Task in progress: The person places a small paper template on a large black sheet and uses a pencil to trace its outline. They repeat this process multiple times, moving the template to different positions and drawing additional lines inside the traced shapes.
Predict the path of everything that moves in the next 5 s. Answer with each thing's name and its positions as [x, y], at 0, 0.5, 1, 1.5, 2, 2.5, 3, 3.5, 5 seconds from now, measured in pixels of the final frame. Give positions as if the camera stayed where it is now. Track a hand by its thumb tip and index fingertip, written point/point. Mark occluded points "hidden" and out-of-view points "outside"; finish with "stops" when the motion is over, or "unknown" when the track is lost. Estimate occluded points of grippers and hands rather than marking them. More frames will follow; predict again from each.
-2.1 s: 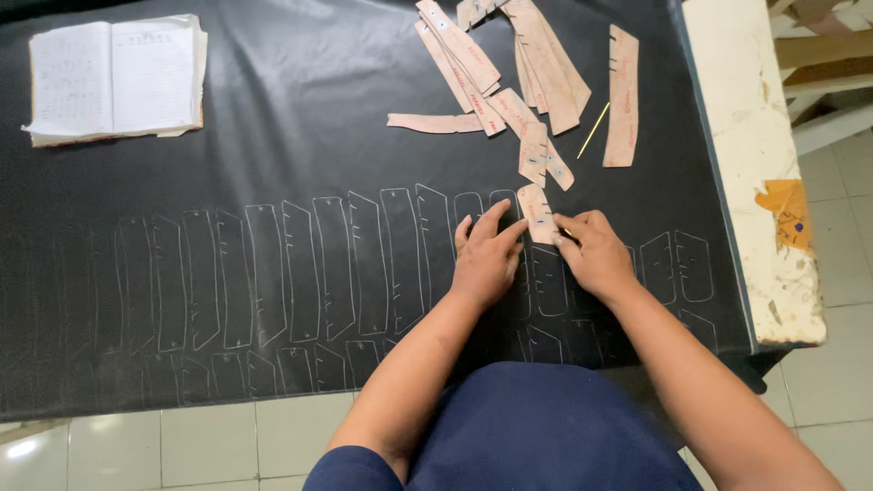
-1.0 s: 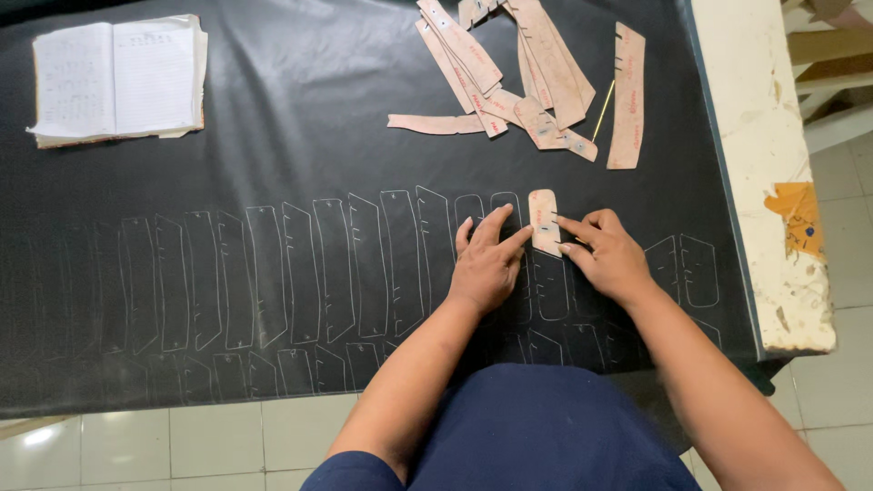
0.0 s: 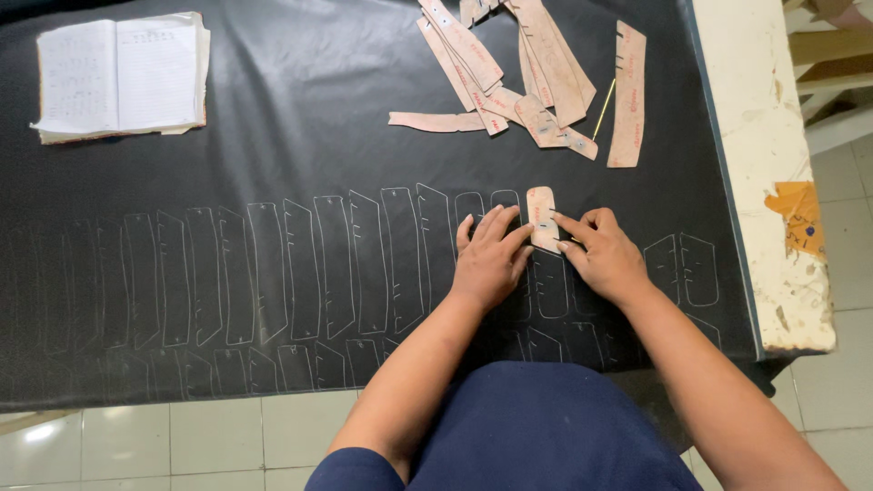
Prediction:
small rounded notched paper template: [543, 220] [537, 229] [520, 250] [512, 270] [489, 288] [482, 305] [480, 316] [475, 318] [466, 314]
thin yellow marking pencil: hidden [566, 217] [513, 276] [500, 237] [510, 283] [504, 317] [508, 348] [506, 365] [495, 309]
left hand: [527, 252]/[529, 228] [544, 269]/[533, 230] [537, 305]/[525, 273] [521, 318]/[509, 277] [494, 332]/[498, 303] [482, 348]/[492, 317] [467, 356]/[490, 333] [455, 356]/[480, 333] [444, 350]/[463, 328]
right hand: [561, 248]/[558, 218] [563, 221]/[559, 205] [508, 265]/[517, 265] [496, 238]/[502, 234] [503, 284]/[509, 278] [501, 319]/[506, 310] [508, 353]/[511, 344] [504, 369]/[505, 359] [486, 310]/[489, 305]

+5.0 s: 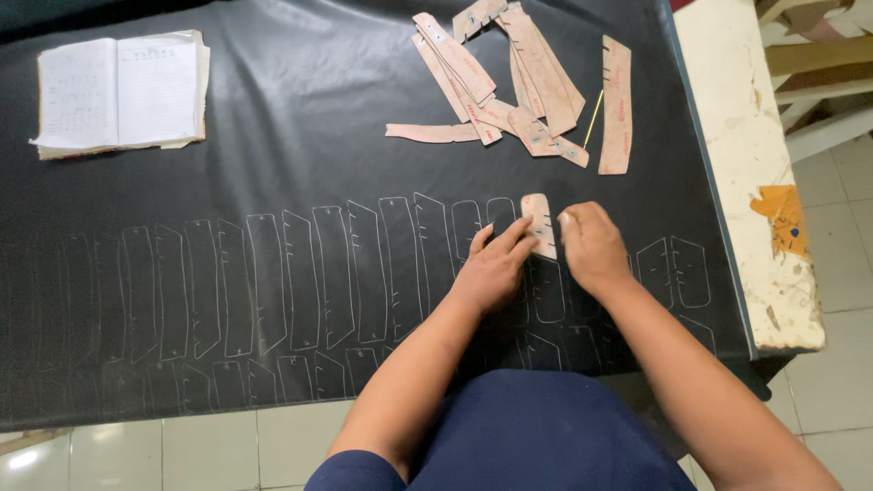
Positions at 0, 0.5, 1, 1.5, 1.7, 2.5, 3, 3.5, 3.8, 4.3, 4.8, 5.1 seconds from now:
small rounded notched paper template: [539, 225] [556, 218] [632, 193] [630, 185] [627, 188] [629, 186] [631, 192] [634, 196] [631, 196] [619, 196] stops
thin yellow marking pencil: [572, 215] hidden hidden hidden hidden [661, 194] [663, 201] [669, 187] [673, 178] [634, 222] [634, 202] [633, 185]
left hand: [515, 261]/[536, 238] [528, 254]/[526, 216] [578, 238]/[584, 200] [604, 216]/[601, 190] [617, 215]/[613, 185] [622, 215]/[618, 185] [623, 220]/[620, 189] [624, 229]/[626, 201] [644, 244]/[631, 211] [635, 258]/[624, 236] [641, 252]/[620, 214] [634, 247]/[620, 218]
right hand: [564, 215]/[564, 214] [551, 226]/[571, 207] [644, 211]/[645, 187] [641, 208]/[643, 179] [635, 212]/[636, 184] [645, 204]/[639, 182] [647, 210]/[641, 187] [649, 215]/[645, 193] [675, 182]/[665, 176] [634, 213]/[631, 213] [632, 204]/[632, 201] [629, 187]/[628, 186]

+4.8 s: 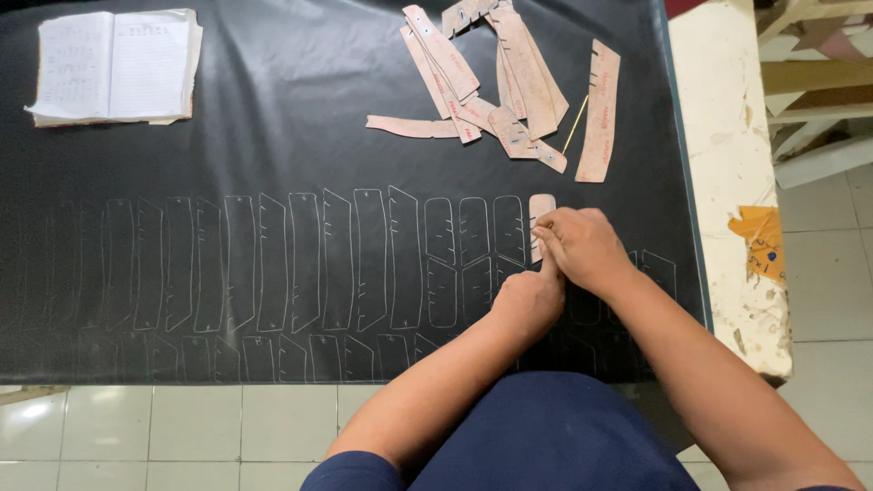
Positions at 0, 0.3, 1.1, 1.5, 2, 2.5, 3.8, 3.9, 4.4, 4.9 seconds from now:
small rounded notched paper template: [542, 224] [535, 222] [529, 217] [527, 219] [535, 223] [540, 222] [583, 222] [583, 225] [595, 232] [596, 234]
thin yellow marking pencil: [540, 229] [539, 212] [529, 183] [551, 195] [568, 247] [571, 240] hidden hidden [618, 253] [618, 255]
left hand: [557, 281]/[540, 239] [548, 275]/[539, 243] [524, 260]/[532, 249] [516, 260]/[532, 245] [524, 251]/[533, 246] [526, 255]/[532, 250] [536, 266]/[553, 236] [545, 270]/[561, 240] [560, 276]/[580, 245] [562, 277]/[582, 245]
right hand: [537, 231]/[540, 228] [534, 214]/[536, 212] [522, 182]/[528, 181] [548, 196]/[552, 197] [565, 247]/[566, 244] [571, 237]/[569, 236] [582, 254]/[593, 233] [602, 249]/[603, 230] [613, 261]/[612, 244] [611, 264]/[612, 246]

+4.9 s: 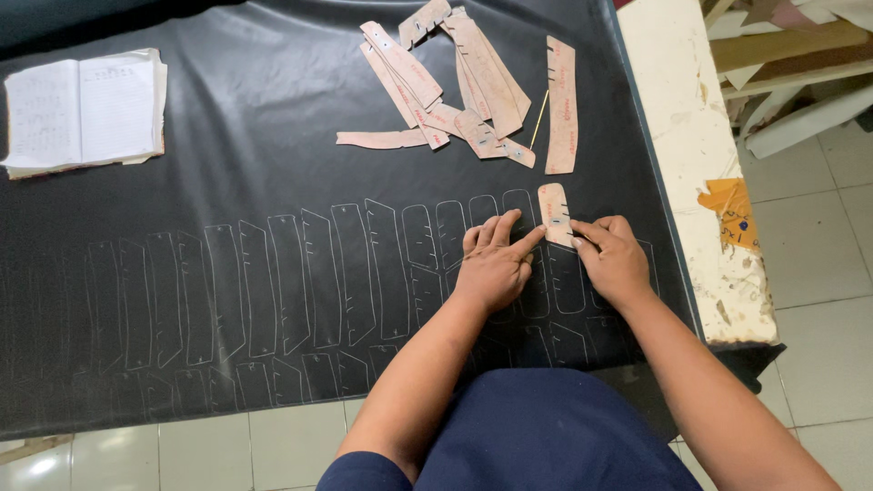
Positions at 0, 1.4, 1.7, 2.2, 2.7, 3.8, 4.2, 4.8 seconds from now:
thin yellow marking pencil: [580, 233] [541, 172] [549, 162] [581, 192] [581, 205] [583, 240] [568, 234] [577, 209]
left hand: [528, 260]/[543, 228] [557, 251]/[544, 224] [556, 255]/[551, 236] [556, 253]/[558, 226] [552, 259]/[558, 230] [525, 247]/[551, 228] [525, 239]/[548, 213] [528, 259]/[550, 227]
right hand: [575, 243]/[573, 225] [536, 172]/[539, 172] [546, 164]/[549, 161] [576, 190]/[579, 188] [579, 202]/[582, 200] [588, 240]/[587, 237] [562, 237]/[561, 232] [571, 210]/[572, 206]

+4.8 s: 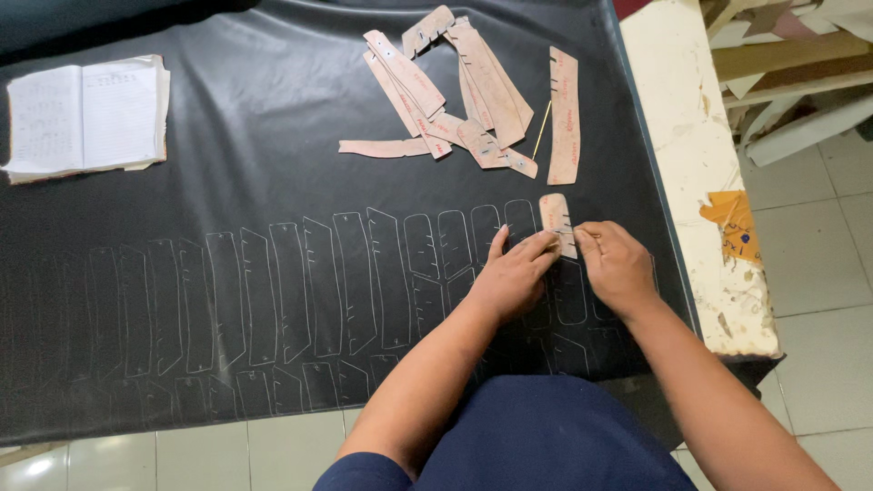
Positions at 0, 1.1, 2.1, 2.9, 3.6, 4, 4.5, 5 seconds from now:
small rounded notched paper template: [558, 225] [601, 230] [577, 209] [613, 196] [612, 202] [607, 204] stops
left hand: [536, 281]/[559, 249] [577, 274]/[586, 243] [542, 260]/[553, 220] [583, 232]/[602, 209] [585, 236]/[602, 218] [580, 238]/[599, 220] [581, 237]/[600, 218] [593, 254]/[603, 234]
right hand: [581, 234]/[582, 230] [588, 260]/[617, 225] [576, 225]/[598, 215] [623, 220]/[625, 197] [621, 226]/[625, 202] stops

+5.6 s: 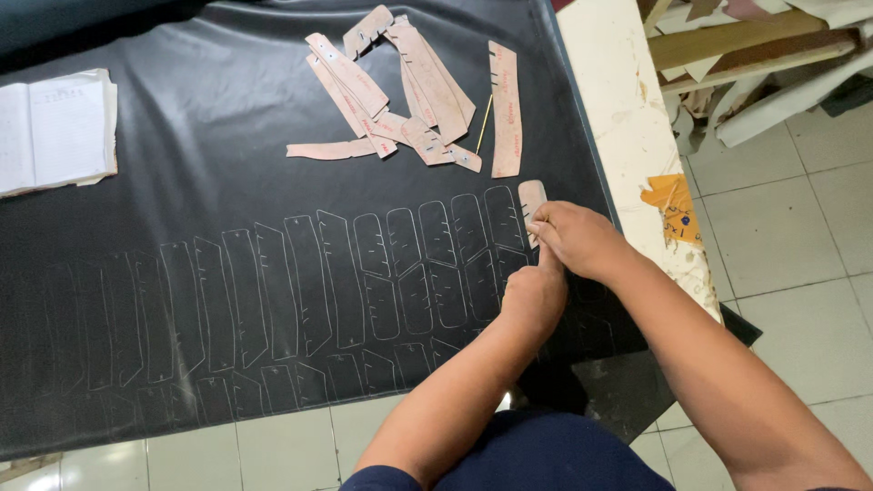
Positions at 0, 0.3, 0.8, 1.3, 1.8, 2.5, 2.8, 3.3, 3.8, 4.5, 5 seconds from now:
small rounded notched paper template: [533, 210] [530, 209] [527, 212] [522, 208] [518, 207] [520, 204] [525, 206] [534, 210] [536, 210] [534, 202] [568, 198]
thin yellow marking pencil: [532, 229] [525, 232] [530, 219] [526, 197] [519, 184] [537, 175] [560, 219] [549, 242] [560, 213] [589, 211] [609, 211]
left hand: [553, 274]/[536, 234] [545, 275]/[533, 244] [544, 274]/[529, 232] [539, 266]/[537, 240] [525, 258]/[531, 235] [514, 248]/[525, 228] [508, 246]/[528, 232] [524, 236]/[531, 237] [525, 242]/[529, 240] [529, 237]/[529, 223] [535, 233]/[549, 217]
right hand: [531, 225]/[537, 223] [525, 231]/[529, 230] [528, 218]/[533, 218] [521, 200]/[527, 199] [509, 186]/[515, 186] [534, 175]/[537, 172] [555, 217]/[559, 215] [548, 243]/[550, 239] [561, 209]/[558, 210] [537, 217]/[541, 214] [598, 213]/[598, 196]

